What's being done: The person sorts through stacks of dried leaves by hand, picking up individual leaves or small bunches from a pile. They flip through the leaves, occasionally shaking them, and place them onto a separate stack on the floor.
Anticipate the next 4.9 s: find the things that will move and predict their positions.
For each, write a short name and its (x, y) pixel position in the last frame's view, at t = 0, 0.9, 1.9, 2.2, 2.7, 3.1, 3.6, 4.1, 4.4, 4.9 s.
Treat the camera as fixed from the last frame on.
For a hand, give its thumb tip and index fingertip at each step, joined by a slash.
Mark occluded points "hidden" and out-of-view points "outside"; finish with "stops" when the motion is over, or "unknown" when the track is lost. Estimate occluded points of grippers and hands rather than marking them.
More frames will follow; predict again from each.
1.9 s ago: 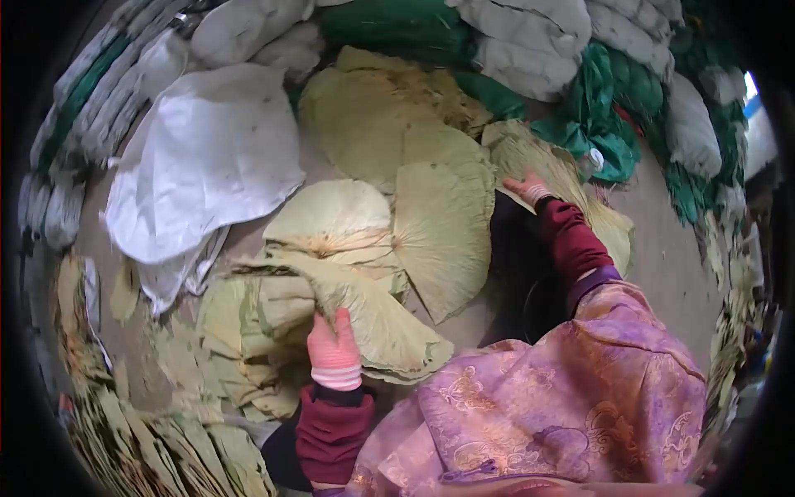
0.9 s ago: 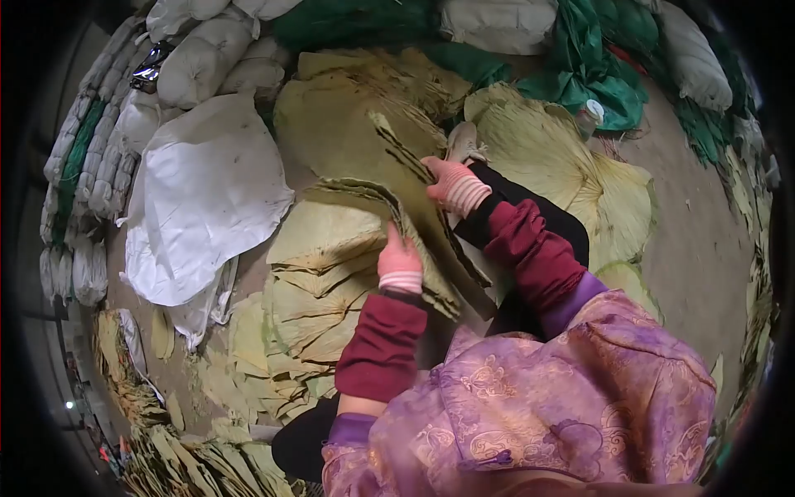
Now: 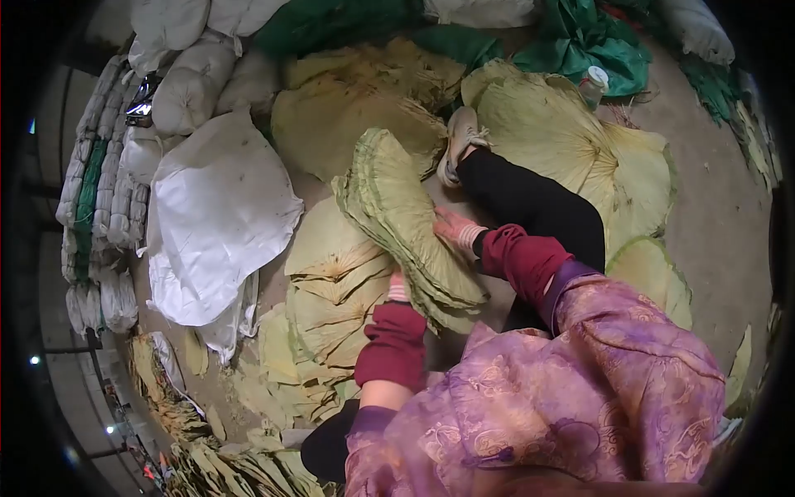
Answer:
large bunch of folded dried leaves: (400, 230) (396, 211) (384, 219) (382, 202) (317, 202) (382, 252) (414, 279) (416, 278) (414, 278) (415, 270)
left hand: (396, 249)/(419, 238) (419, 230)/(412, 224) (382, 312)/(378, 302) (377, 308)/(370, 299) (335, 285)/(324, 255) (378, 299)/(368, 277) (409, 319)/(402, 303) (394, 310)/(395, 303) (385, 302)/(397, 295) (399, 292)/(382, 278)
right hand: (427, 226)/(430, 214) (402, 224)/(416, 202) (372, 178)/(403, 173) (350, 150)/(382, 141) (438, 131)/(431, 150) (432, 251)/(415, 219) (426, 295)/(411, 290) (420, 290)/(408, 280) (416, 300)/(404, 291) (422, 298)/(411, 295)

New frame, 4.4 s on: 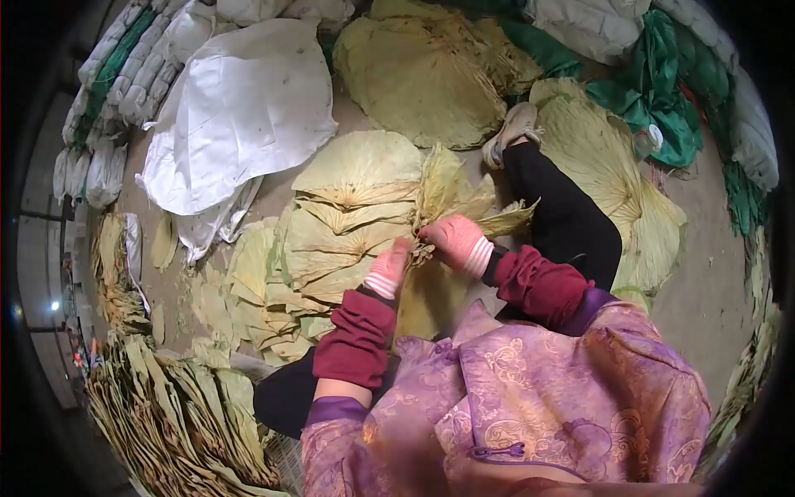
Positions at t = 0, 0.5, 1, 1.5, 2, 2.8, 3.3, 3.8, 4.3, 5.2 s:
large bunch of folded dried leaves: (442, 230) (443, 224) (440, 242) (447, 259) (457, 250) (264, 245) (247, 315) (241, 303) (259, 242) (249, 289)
left hand: (406, 241)/(415, 242) (418, 240)/(403, 221) (418, 259)/(417, 243) (421, 280)/(417, 245) (422, 271)/(403, 222) (267, 281)/(283, 251) (263, 290)/(279, 260) (262, 293)/(277, 263) (264, 292)/(271, 270) (247, 308)/(209, 287)
right hand: (435, 252)/(428, 238) (440, 254)/(433, 246) (448, 236)/(436, 224) (442, 248)/(418, 224) (429, 255)/(416, 228) (313, 209)/(292, 120) (229, 357)/(200, 255) (265, 300)/(235, 260) (276, 249)/(280, 154) (316, 323)/(264, 315)

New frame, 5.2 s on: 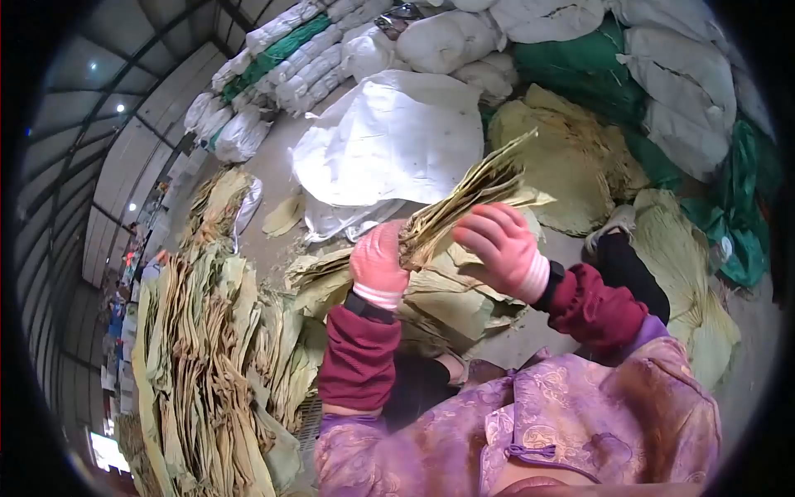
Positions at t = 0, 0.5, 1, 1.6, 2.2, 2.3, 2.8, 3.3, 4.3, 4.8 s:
large bunch of folded dried leaves: (429, 236) (489, 238) (494, 231) (465, 216) (448, 292) (451, 292) (444, 285) (443, 283) (367, 233) (363, 264)
single olive dried leaf: hidden hidden hidden (500, 218) (599, 158) (579, 169) hidden hidden hidden hidden
left hand: (416, 250)/(405, 220) (468, 258)/(449, 232) (478, 262)/(461, 230) (467, 249)/(446, 231) (453, 326)/(456, 323) (451, 329)/(455, 325) (452, 320)/(457, 312) (438, 302)/(445, 283) (366, 282)/(379, 262) (374, 283)/(390, 264)
right hand: (472, 267)/(459, 235) (485, 257)/(478, 247) (495, 267)/(485, 253) (487, 290)/(467, 284) (659, 172)/(657, 154) (632, 180)/(632, 162) (466, 309)/(453, 303) (465, 299)/(452, 294) (425, 167)/(405, 163) (361, 261)/(360, 197)

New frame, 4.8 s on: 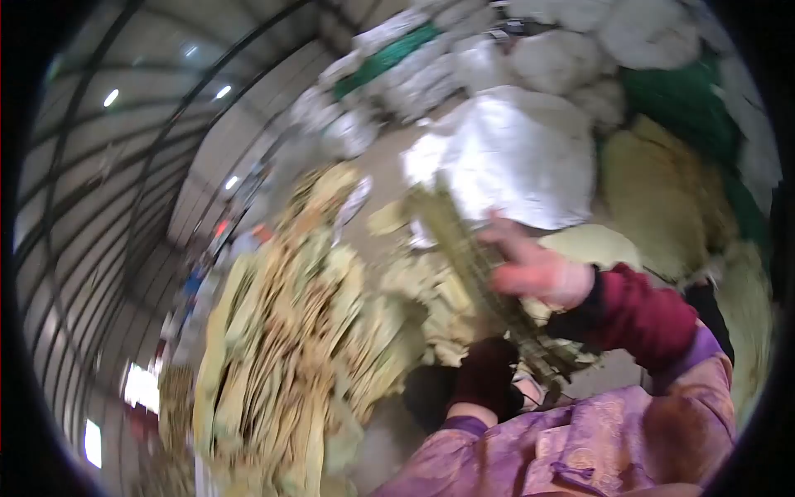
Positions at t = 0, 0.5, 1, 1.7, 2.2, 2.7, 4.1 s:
large bunch of folded dried leaves: (478, 280) (397, 192) (153, 320) hidden hidden hidden hidden
left hand: (480, 298)/(497, 283) (310, 256)/(309, 237) (118, 359)/(127, 352) (213, 449)/(191, 444) (506, 349)/(499, 360) (501, 351)/(489, 370) (507, 337)/(517, 347)
right hand: (492, 279)/(493, 217) (522, 141)/(510, 101) (492, 180)/(481, 144) (695, 182)/(693, 169) (588, 295)/(586, 261) (588, 275)/(583, 263) (586, 282)/(581, 272)

